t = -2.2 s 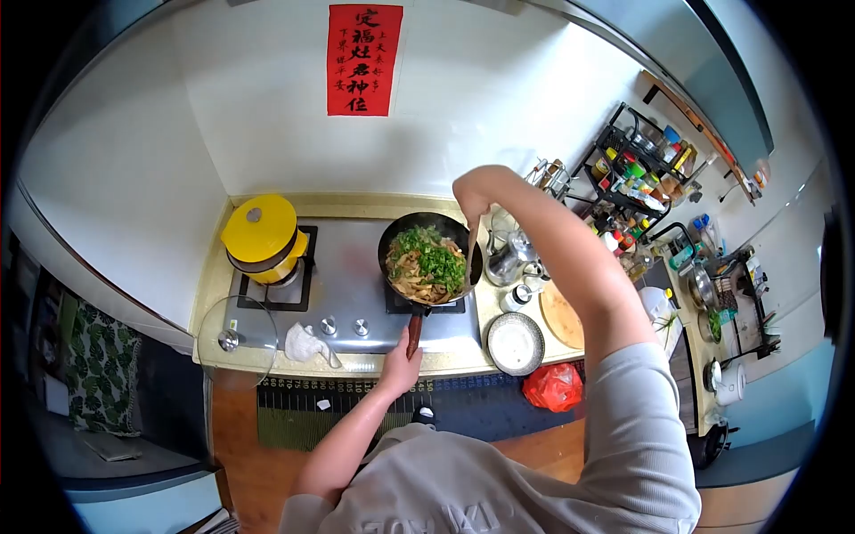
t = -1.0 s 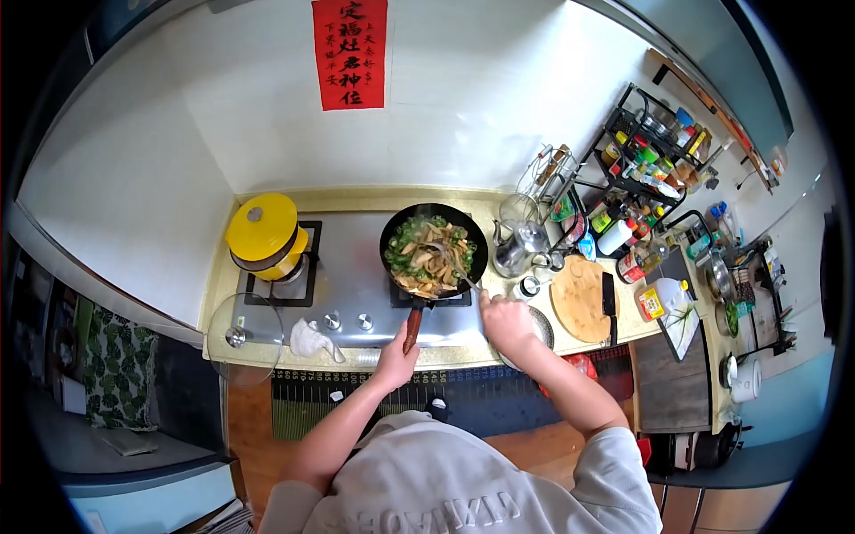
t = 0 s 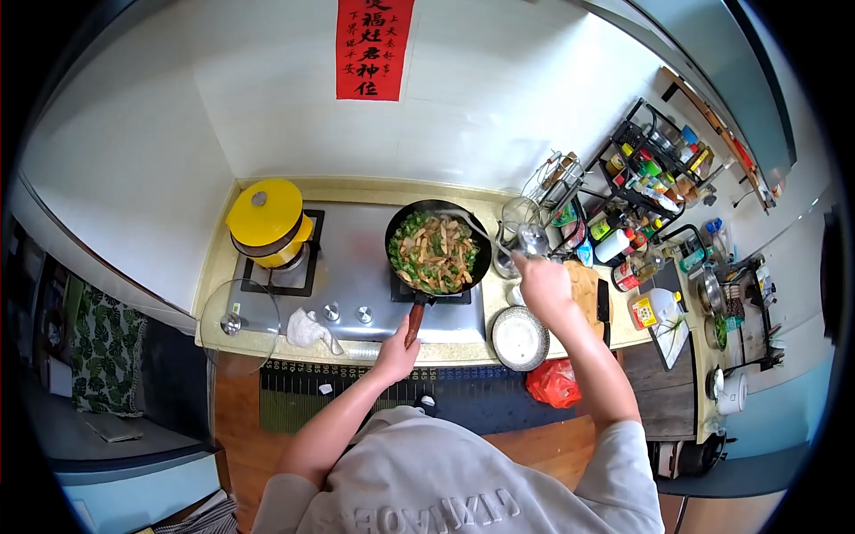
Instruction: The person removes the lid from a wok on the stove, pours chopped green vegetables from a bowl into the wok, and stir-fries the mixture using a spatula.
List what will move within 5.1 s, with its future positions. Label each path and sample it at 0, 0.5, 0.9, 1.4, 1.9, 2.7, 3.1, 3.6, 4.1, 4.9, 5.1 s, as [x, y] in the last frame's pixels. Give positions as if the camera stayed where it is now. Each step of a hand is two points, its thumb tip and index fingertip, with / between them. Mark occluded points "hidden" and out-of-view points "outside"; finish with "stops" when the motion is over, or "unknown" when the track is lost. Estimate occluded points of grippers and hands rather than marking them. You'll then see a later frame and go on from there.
metal spatula: [484, 234] [472, 261] [469, 273] [434, 255] [439, 234] [468, 273] [484, 240] [479, 246] [495, 264] [484, 258] [470, 265]
right hand: [528, 274]/[521, 266] [520, 288]/[513, 275] [519, 296]/[511, 285] [504, 237]/[485, 235] [482, 234]/[484, 235] [519, 290]/[519, 294] [538, 247]/[540, 249] [507, 212]/[507, 210] [531, 272]/[534, 272] [506, 280]/[503, 273] [499, 303]/[497, 283]

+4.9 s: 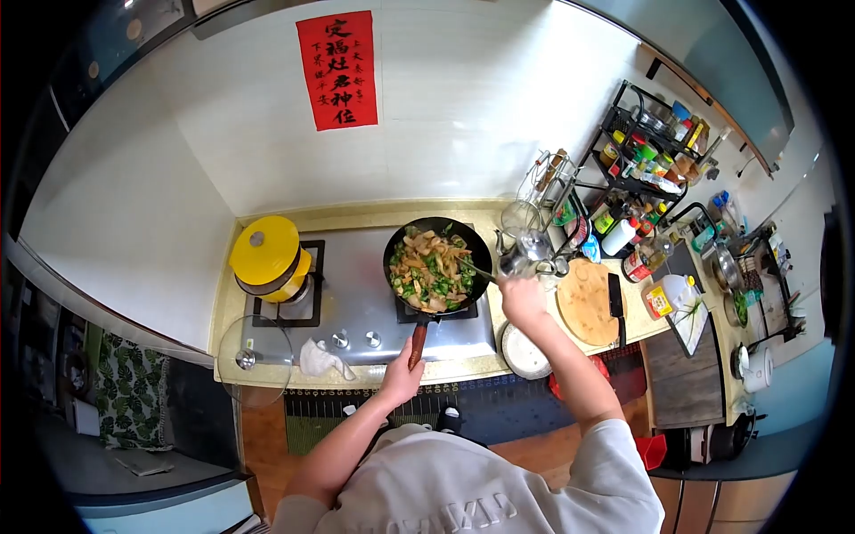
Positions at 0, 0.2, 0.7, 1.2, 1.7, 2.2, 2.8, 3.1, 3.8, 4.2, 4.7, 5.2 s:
metal spatula: [481, 272] [465, 283] [470, 236] [489, 260] [441, 238] [465, 277] [471, 309] [467, 303] [456, 297] [483, 260] [469, 306] [448, 295]
right hand: [505, 292]/[502, 285] [499, 318]/[495, 298] [508, 259]/[509, 251] [538, 259]/[541, 258] [473, 239]/[477, 241] [505, 303]/[510, 296] [512, 342]/[514, 336] [505, 347]/[499, 326] [497, 318]/[483, 306] [538, 272]/[531, 270] [508, 335]/[508, 330] [476, 326]/[469, 313]

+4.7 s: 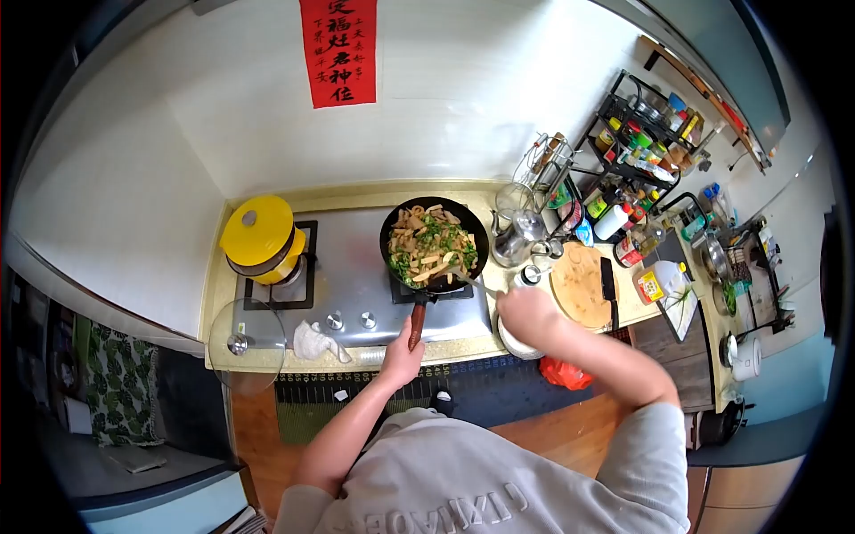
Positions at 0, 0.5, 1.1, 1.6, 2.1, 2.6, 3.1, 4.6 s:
metal spatula: [470, 283] [446, 274] [489, 244] [472, 254] [444, 233] [478, 270] [459, 270] [489, 274]
right hand: [510, 312]/[510, 307] [475, 305]/[468, 292] [538, 255]/[539, 256] [525, 249]/[519, 251] [477, 262]/[476, 262] [524, 297]/[523, 289] [493, 307]/[489, 291] [534, 293]/[528, 288]

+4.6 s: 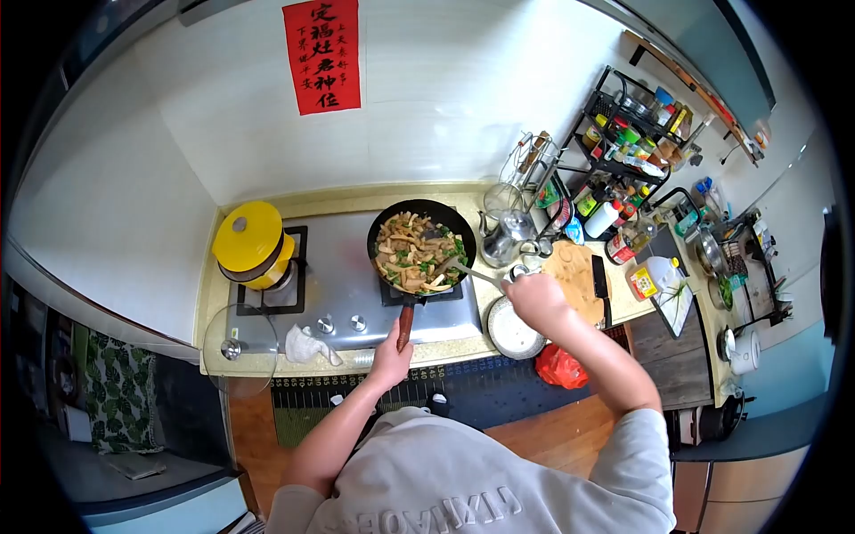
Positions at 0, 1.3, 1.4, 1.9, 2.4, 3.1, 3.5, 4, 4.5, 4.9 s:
metal spatula: [474, 274] [474, 255] [465, 258] [467, 262] [448, 207] [473, 241] [454, 226] [463, 255] [461, 282] [453, 268]
right hand: [519, 292]/[514, 287] [502, 260]/[513, 263] [488, 265]/[496, 268] [500, 286]/[499, 274] [492, 218]/[494, 214] [508, 241]/[512, 238] [490, 230]/[493, 231] [510, 277]/[514, 271] [501, 306]/[503, 298] [488, 316]/[482, 296]

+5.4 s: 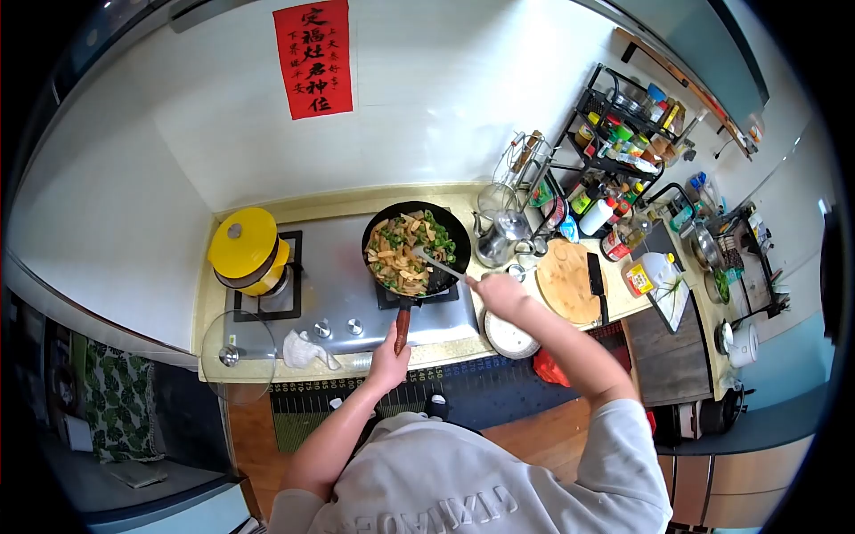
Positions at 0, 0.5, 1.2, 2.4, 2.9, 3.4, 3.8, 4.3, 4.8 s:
metal spatula: [444, 267] [469, 257] [426, 254] [459, 268] [463, 250] [441, 283] [434, 255] [432, 271] [382, 278]
right hand: [479, 287]/[475, 283] [533, 261]/[522, 264] [483, 259]/[469, 252] [512, 288]/[507, 279] [494, 215]/[502, 219] [486, 284]/[488, 283] [484, 252]/[487, 254] [484, 247]/[487, 250] [392, 305]/[391, 305]

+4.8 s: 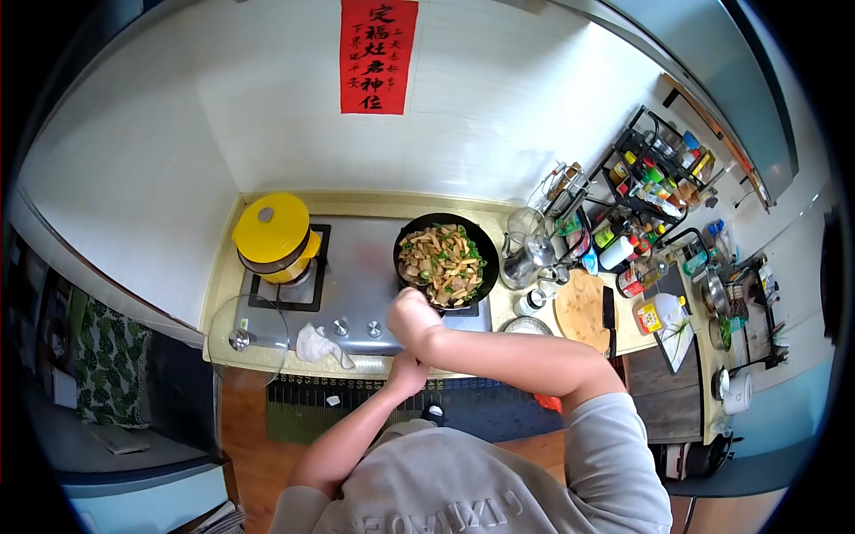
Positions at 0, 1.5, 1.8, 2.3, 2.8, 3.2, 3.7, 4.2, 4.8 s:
metal spatula: [417, 286] [507, 286] [504, 295] [458, 288] [492, 261] [499, 297] [490, 258] [492, 250] [515, 281]
right hand: [423, 314]/[423, 314] [556, 322]/[560, 321] [541, 312]/[550, 316] [493, 317]/[496, 314] [521, 295]/[525, 296] [540, 320]/[538, 319] [531, 292]/[527, 284] [526, 278]/[528, 280] [554, 303]/[552, 302]

